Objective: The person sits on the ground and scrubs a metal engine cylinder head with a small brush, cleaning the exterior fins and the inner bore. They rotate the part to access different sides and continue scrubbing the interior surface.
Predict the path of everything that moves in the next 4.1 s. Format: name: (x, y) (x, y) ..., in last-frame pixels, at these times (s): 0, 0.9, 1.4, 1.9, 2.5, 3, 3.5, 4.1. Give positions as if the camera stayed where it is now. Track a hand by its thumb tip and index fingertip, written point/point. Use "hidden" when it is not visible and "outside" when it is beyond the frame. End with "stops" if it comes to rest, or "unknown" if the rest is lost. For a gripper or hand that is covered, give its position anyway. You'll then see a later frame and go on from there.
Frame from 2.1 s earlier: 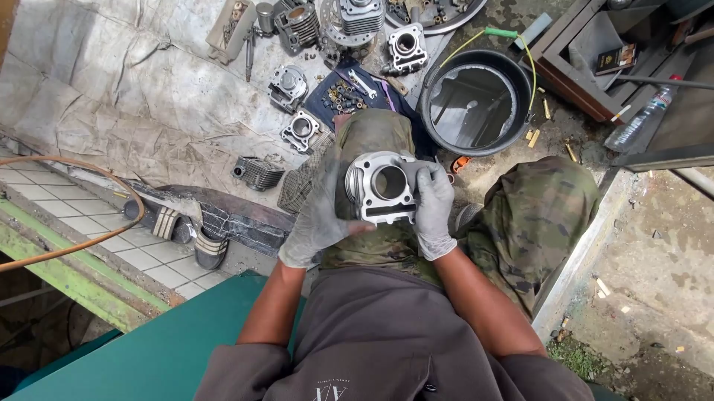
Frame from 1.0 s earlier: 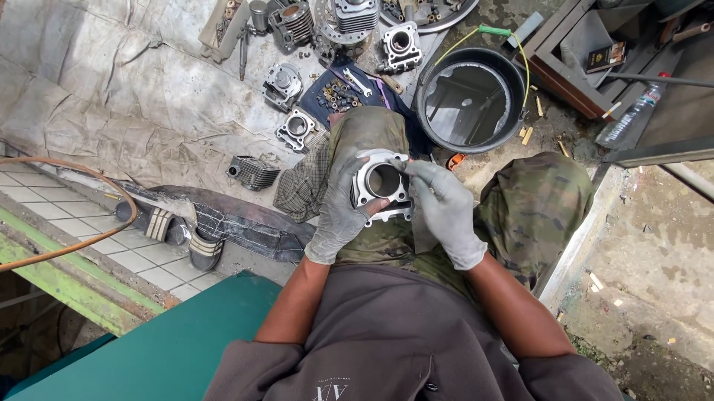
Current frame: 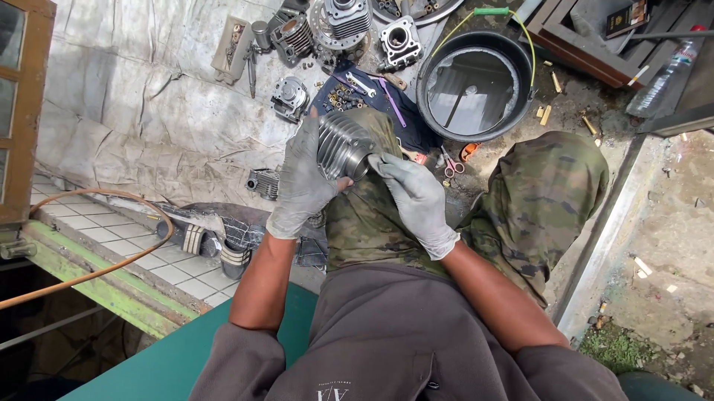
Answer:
small gray abrasive scrubbing piece: (376, 163) (373, 174) (365, 171) (360, 178) (365, 182) (365, 180) (364, 179) hidden
left hand: (351, 183)/(313, 108) (355, 183)/(289, 150) (350, 180)/(289, 153) (344, 182)/(300, 163) (351, 186)/(305, 162) (364, 180)/(322, 150) (353, 180)/(306, 154) (364, 172)/(319, 140)
right hand: (378, 175)/(377, 168) (369, 184)/(363, 175) (378, 190)/(356, 173) (386, 208)/(351, 178) (369, 199)/(352, 171) (401, 189)/(379, 175) (379, 212)/(355, 180) (376, 191)/(374, 177)

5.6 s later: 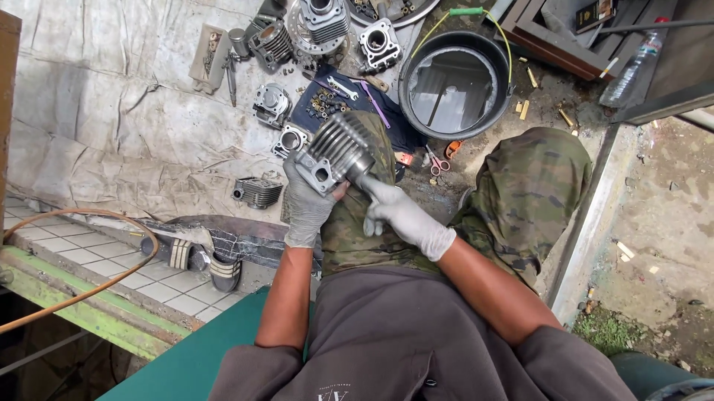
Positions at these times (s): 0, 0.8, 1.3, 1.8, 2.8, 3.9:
right hand: (372, 217)/(357, 177) (364, 204)/(350, 177) (378, 212)/(353, 182) (374, 221)/(358, 179) (363, 196)/(350, 172) (376, 184)/(367, 170)

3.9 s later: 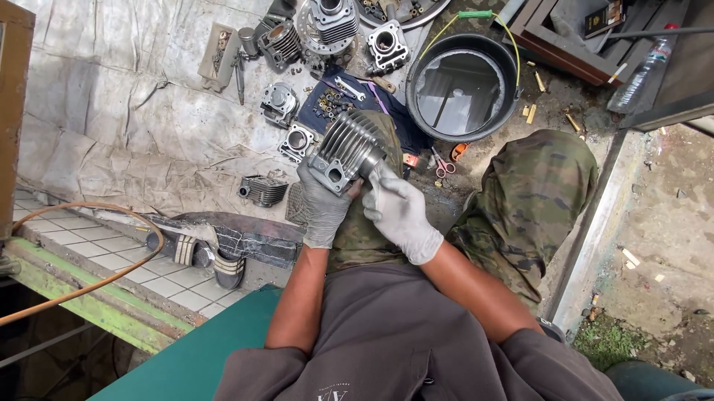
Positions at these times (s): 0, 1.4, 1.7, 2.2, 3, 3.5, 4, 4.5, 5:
finned metal engine cylinder: (347, 151) (354, 150) (355, 152) (365, 166) (351, 162) (347, 152) (355, 145) (368, 132) (367, 137)
small gray abrasive scrubbing piece: (376, 175) hidden (379, 178) (403, 191) (385, 189) (373, 188) (370, 179) stops
left hand: (361, 177)/(310, 154) (358, 179)/(317, 150) (359, 180)/(321, 149) (341, 177)/(354, 141) (340, 159)/(373, 146) (367, 169)/(306, 117) (358, 165)/(358, 110) (379, 146)/(382, 104) (376, 153)/(380, 109)
right hand: (383, 183)/(375, 169) (395, 176)/(387, 170) (374, 199)/(367, 176) (416, 196)/(407, 185) (369, 187)/(368, 163) (361, 191)/(362, 167) (389, 189)/(366, 173) (375, 179)/(375, 175) (380, 204)/(362, 166)

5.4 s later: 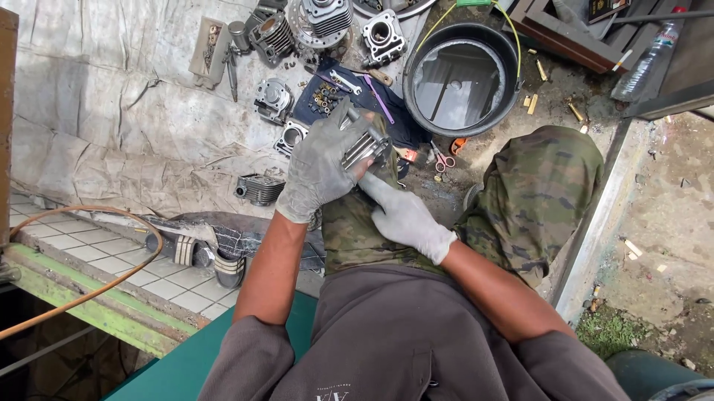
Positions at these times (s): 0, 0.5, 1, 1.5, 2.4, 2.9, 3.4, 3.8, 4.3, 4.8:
finned metal engine cylinder: (356, 141) (369, 140) (353, 139) (370, 144) (367, 137) (371, 143) (363, 142) (366, 142) (354, 141) (355, 139)
left hand: (368, 160)/(372, 119) (381, 161)/(385, 120) (361, 152)/(365, 110) (382, 164)/(390, 121) (381, 159)/(388, 116) (379, 165)/(388, 121) (371, 162)/(376, 117) (376, 160)/(382, 116) (364, 159)/(367, 113) (365, 156)/(369, 112)
right hand: (376, 209)/(356, 171) (406, 199)/(383, 171) (370, 210)/(353, 169) (406, 200)/(383, 175) (390, 181)/(376, 174) (401, 206)/(376, 177) (369, 210)/(355, 173) (377, 177)/(373, 175) (372, 220)/(356, 181) (367, 203)/(352, 170)

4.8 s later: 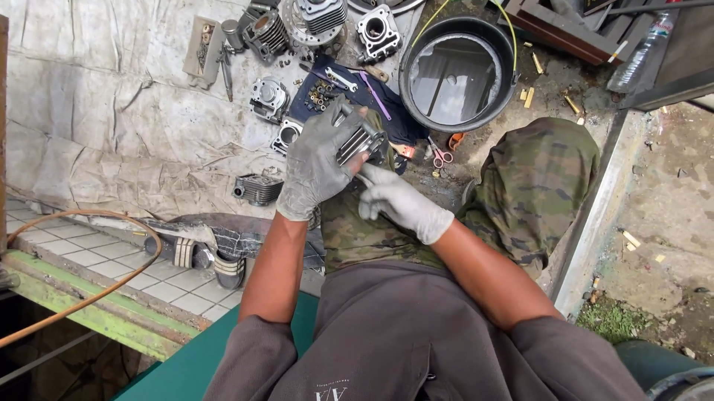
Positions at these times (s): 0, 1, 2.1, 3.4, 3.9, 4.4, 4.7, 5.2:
finned metal engine cylinder: (354, 137) (366, 139) (350, 142) (354, 129) (366, 129) (361, 125) (356, 124) (367, 123)
left hand: (364, 153)/(367, 109) (376, 158)/(381, 113) (358, 169)/(318, 122) (380, 149)/(356, 100) (398, 137)/(364, 100) (390, 141)/(365, 97) (383, 139)/(360, 93) (393, 137)/(368, 92)
right hand: (366, 201)/(351, 168) (389, 175)/(378, 170) (336, 202)/(353, 191) (376, 193)/(353, 175) (367, 179)/(368, 181) (363, 198)/(349, 168) (366, 200)/(344, 173) (382, 184)/(361, 164)

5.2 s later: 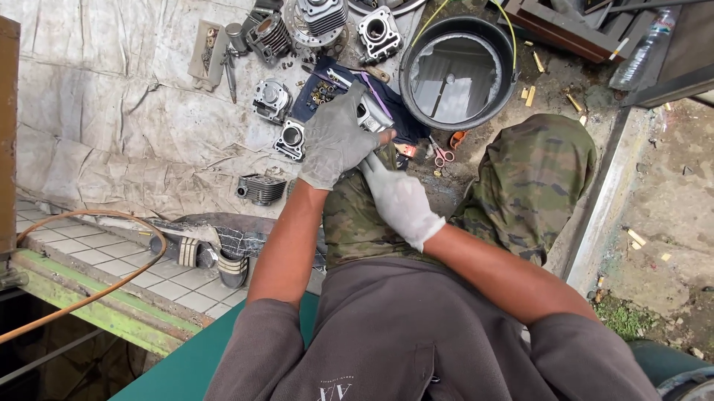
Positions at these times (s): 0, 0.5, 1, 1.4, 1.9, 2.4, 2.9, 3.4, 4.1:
finned metal engine cylinder: (366, 119) (355, 120) (368, 119) (356, 120) (348, 119) (365, 117) (371, 120) (369, 116) (345, 127)
left hand: (391, 132)/(366, 89) (380, 130)/(354, 93) (395, 136)/(369, 95) (376, 129)/(349, 87) (374, 119)/(339, 86) (391, 127)/(360, 88) (395, 131)/(367, 93) (394, 126)/(363, 90) (357, 131)/(323, 98)
right hand: (382, 181)/(361, 162) (361, 197)/(346, 172) (372, 200)/(355, 162) (367, 202)/(352, 173) (379, 169)/(365, 158) (375, 162)/(364, 144) (393, 186)/(368, 163) (382, 176)/(367, 164) (387, 180)/(377, 169)

